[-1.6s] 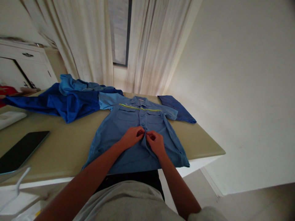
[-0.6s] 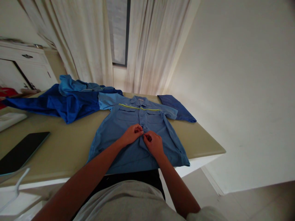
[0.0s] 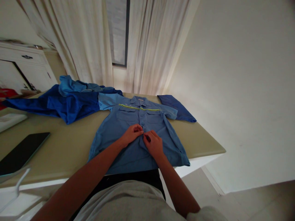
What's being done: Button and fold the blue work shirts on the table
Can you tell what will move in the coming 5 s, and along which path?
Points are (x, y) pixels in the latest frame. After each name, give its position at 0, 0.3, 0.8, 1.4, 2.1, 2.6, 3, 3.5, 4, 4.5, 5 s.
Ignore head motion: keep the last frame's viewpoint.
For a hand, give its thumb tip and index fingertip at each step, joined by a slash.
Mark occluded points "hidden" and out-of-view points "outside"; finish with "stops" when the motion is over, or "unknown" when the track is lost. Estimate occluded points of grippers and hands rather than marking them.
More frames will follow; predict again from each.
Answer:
left hand: (144, 132)/(142, 131) (146, 132)/(143, 131) (145, 132)/(143, 132) (146, 133)/(143, 134) (144, 134)/(142, 135) (143, 136)/(143, 133) (144, 135)/(143, 137) (145, 134)/(142, 136) (143, 132)/(141, 135) (147, 152)/(143, 152) (145, 163)/(146, 165)
right hand: (145, 136)/(143, 136) (145, 134)/(145, 135) (145, 135)/(143, 135) (147, 134)/(146, 135) (145, 134)/(145, 133) (146, 134)/(143, 135) (148, 134)/(146, 134) (148, 131)/(146, 133) (149, 148)/(147, 147) (149, 157)/(150, 147) (161, 151)/(155, 148)

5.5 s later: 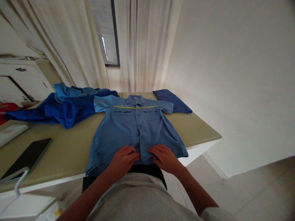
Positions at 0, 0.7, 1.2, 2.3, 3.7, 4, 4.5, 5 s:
left hand: (138, 157)/(140, 157) (148, 160)/(152, 146) (148, 171)/(151, 151) (105, 101)/(103, 102) (115, 106)/(116, 107) (122, 113)/(123, 108) (130, 104)/(129, 105) (118, 100)/(119, 98)
right hand: (154, 156)/(147, 152) (177, 141)/(176, 135) (170, 130)/(173, 125) (118, 111)/(117, 105) (141, 98)/(142, 96) (142, 99)/(144, 100) (144, 102)/(145, 101) (148, 104)/(150, 102)

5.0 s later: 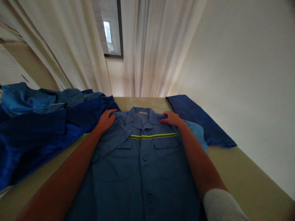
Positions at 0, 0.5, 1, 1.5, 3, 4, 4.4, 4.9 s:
light blue work shirt with thin yellow stripe: (141, 166) (143, 171) (144, 174) (145, 173) (143, 175) (142, 175) (142, 176) (144, 177)
left hand: (114, 115)/(116, 110) (110, 119)/(107, 119) (111, 119)/(112, 122) (149, 125)/(146, 126) (176, 139)/(178, 125) (161, 130)/(162, 128) (165, 129)/(163, 128) (181, 151)/(181, 142)
right hand: (159, 121)/(162, 116) (180, 130)/(176, 129) (185, 125)/(182, 122) (199, 136)/(208, 137) (185, 151)/(182, 148) (180, 145)/(185, 139) (185, 154)/(185, 141) (193, 152)/(186, 145)

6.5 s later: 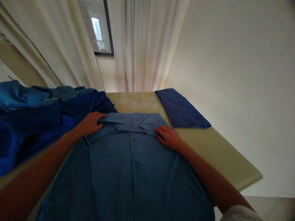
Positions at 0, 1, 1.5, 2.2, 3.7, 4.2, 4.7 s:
light blue work shirt with thin yellow stripe: (131, 163) (134, 164) (133, 164) (133, 150) (130, 162) (125, 139) (125, 150)
left hand: (101, 123)/(105, 117) (125, 131)/(128, 130) (111, 119)/(113, 118) (98, 106)/(95, 102) unknown
right hand: (156, 136)/(153, 131) (157, 135)/(156, 133) (161, 129)/(159, 128) (156, 103)/(158, 105) (246, 208)/(230, 196) (173, 129)/(175, 126) (183, 164)/(182, 151)

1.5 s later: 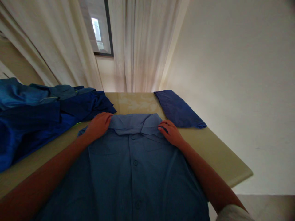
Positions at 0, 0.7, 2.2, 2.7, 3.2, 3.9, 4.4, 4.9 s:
light blue work shirt with thin yellow stripe: (131, 163) (131, 150) (128, 162) (123, 139) (123, 151) (123, 168) (129, 167) (204, 151)
left hand: (111, 118)/(113, 117) (97, 105)/(95, 102) unknown
right hand: (159, 128)/(157, 128) (155, 103)/(157, 106) (236, 199)/(222, 190) (171, 129)/(173, 126) (180, 162)/(179, 150) (166, 133)/(168, 135) (175, 139)/(170, 135) (209, 92)/(212, 91)

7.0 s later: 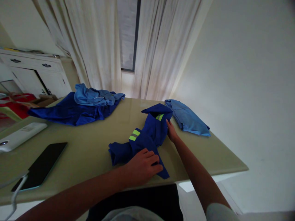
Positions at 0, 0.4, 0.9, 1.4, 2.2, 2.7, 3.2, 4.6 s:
dark blue work shirt with reflective band: (147, 136) (137, 141) (139, 139) (137, 138) (147, 120) (147, 121) (149, 130) (149, 154)
left hand: (155, 169)/(159, 168) (96, 123)/(97, 123) (134, 137)/(132, 132) (127, 132)/(125, 125) (135, 114)/(135, 107) (133, 118)/(133, 119) (125, 149)/(128, 147) (124, 145)/(123, 137)
right hand: (163, 123)/(163, 120) (178, 143)/(180, 137) (161, 139)/(160, 135) (158, 130)/(159, 118) (163, 112)/(163, 107) (163, 142)/(159, 142) (180, 162)/(176, 163) (218, 178)/(207, 161)

